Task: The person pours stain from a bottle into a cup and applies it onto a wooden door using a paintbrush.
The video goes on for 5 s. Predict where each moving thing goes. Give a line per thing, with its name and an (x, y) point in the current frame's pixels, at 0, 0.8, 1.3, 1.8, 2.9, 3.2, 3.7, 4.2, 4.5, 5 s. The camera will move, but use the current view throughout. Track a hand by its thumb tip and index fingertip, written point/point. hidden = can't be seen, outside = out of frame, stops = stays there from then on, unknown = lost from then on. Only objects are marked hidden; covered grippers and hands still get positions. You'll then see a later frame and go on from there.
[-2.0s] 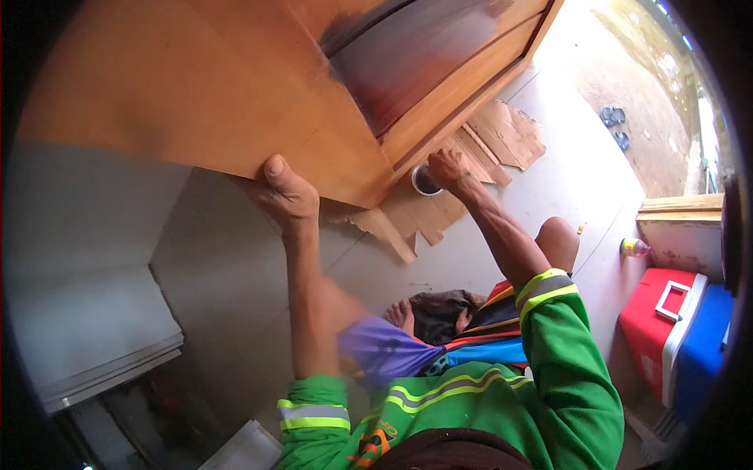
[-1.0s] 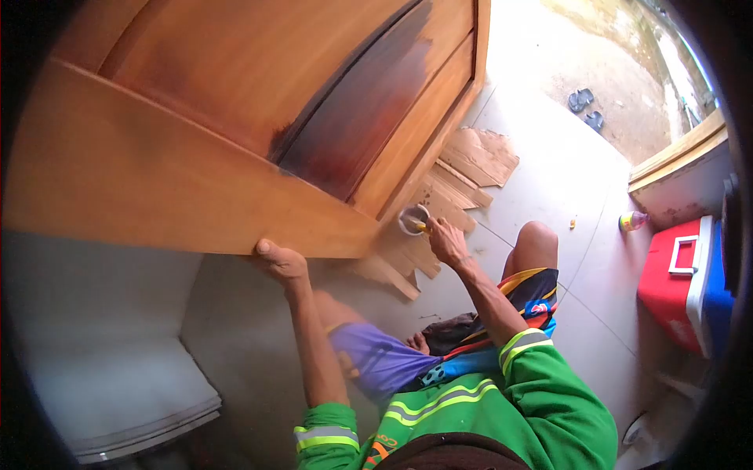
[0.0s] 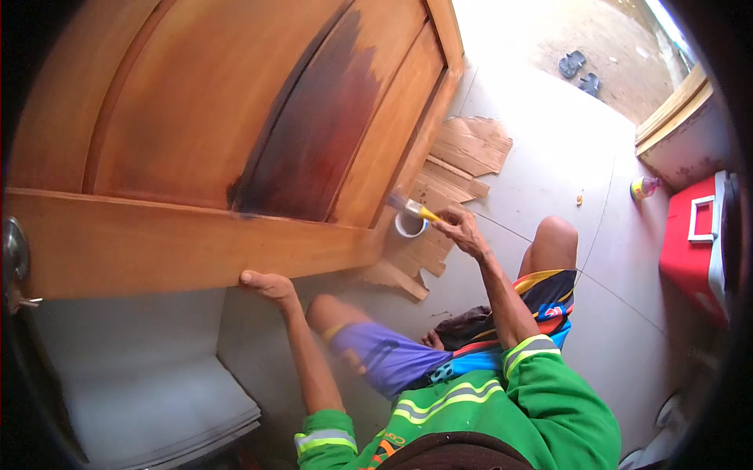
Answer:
yellow-handled paintbrush: (420, 210) (384, 168) (430, 71) (423, 72) (378, 179) (361, 194) (404, 118) (372, 212) (423, 89) (429, 58)
right hand: (436, 222)/(435, 217) (405, 165)/(403, 163) (435, 80)/(435, 81) (425, 86)/(426, 89) (399, 188)/(395, 182) (383, 190)/(378, 188) (422, 125)/(419, 120) (395, 214)/(390, 204) (435, 106)/(432, 98) (433, 84)/(433, 73)

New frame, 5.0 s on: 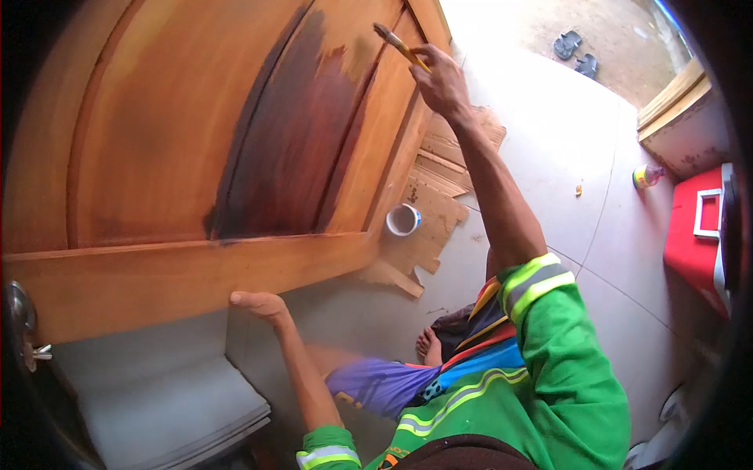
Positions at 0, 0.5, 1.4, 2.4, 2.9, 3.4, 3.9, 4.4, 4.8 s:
yellow-handled paintbrush: (402, 48) (394, 52) (389, 19) (348, 30) (317, 71) (337, 26) (311, 66) (337, 14) (372, 14)
right hand: (409, 78)/(409, 65) (414, 61)/(408, 52) (400, 36)/(396, 26) (376, 34)/(368, 25) (351, 63)/(336, 54) (361, 36)/(354, 24) (349, 65)/(330, 54) (368, 25)/(348, 12) (389, 36)/(387, 22)

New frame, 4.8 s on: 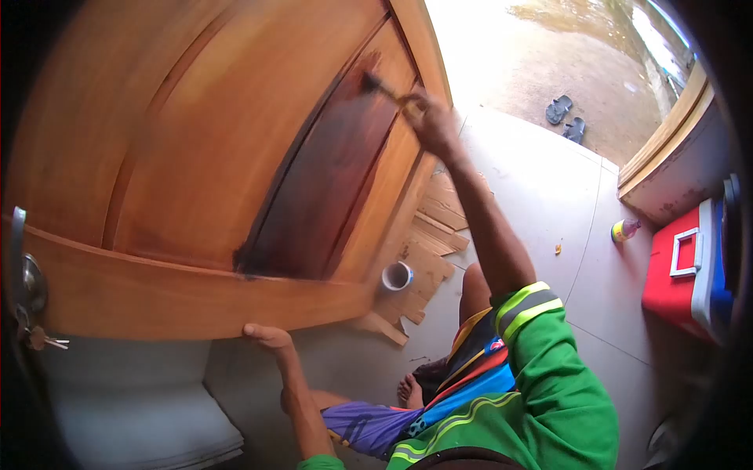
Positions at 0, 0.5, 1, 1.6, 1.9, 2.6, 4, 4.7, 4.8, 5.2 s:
yellow-handled paintbrush: (391, 95) (387, 142) (391, 153) (429, 110) (369, 240) (346, 284) (349, 262) (285, 250) (299, 261) (317, 260)
left hand: (245, 327)/(233, 316) (246, 326)/(235, 314) (245, 328)/(236, 314) (246, 325)/(237, 309) (247, 325)/(237, 309) (247, 324)/(241, 302) (239, 331)/(228, 319) stops
right hand: (401, 116)/(401, 103) (395, 170)/(395, 154) (399, 181)/(400, 167) (436, 128)/(433, 120) (386, 248)/(380, 236) (364, 290)/(362, 275) (370, 258)/(357, 251) (321, 250)/(307, 242) (328, 258)/(316, 252) (346, 258)/(334, 252)

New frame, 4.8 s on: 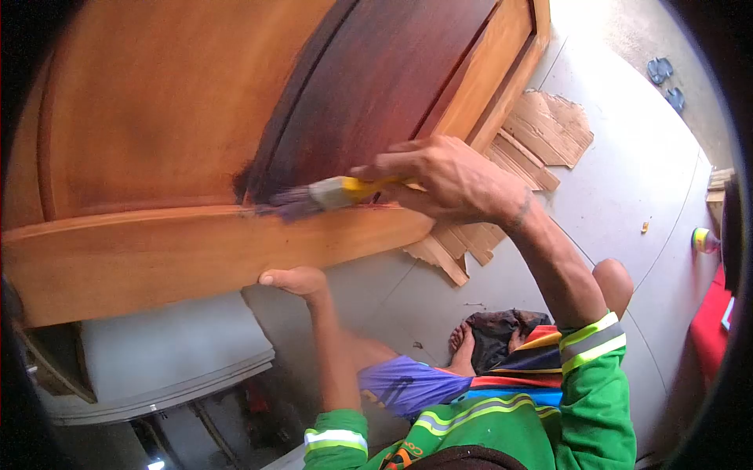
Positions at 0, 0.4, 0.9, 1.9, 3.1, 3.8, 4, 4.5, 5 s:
yellow-handled paintbrush: (349, 189) (378, 186) (433, 205) (394, 213) (450, 157) (464, 197) (465, 198) stops
left hand: (260, 280)/(251, 252) (260, 275)/(256, 250) (260, 279)/(252, 250) (267, 287)/(260, 253) (263, 292)/(240, 249) (276, 271)/(261, 240) (267, 274)/(268, 251) (264, 283)/(257, 258) (284, 267)/(279, 248)
right hand: (398, 189)/(378, 176) (425, 188)/(406, 176) (452, 204)/(446, 198) (428, 225)/(428, 210) (475, 188)/(475, 167) (469, 201)/(473, 202) (459, 202)/(462, 204) (462, 204)/(464, 204) (486, 197)/(482, 192)

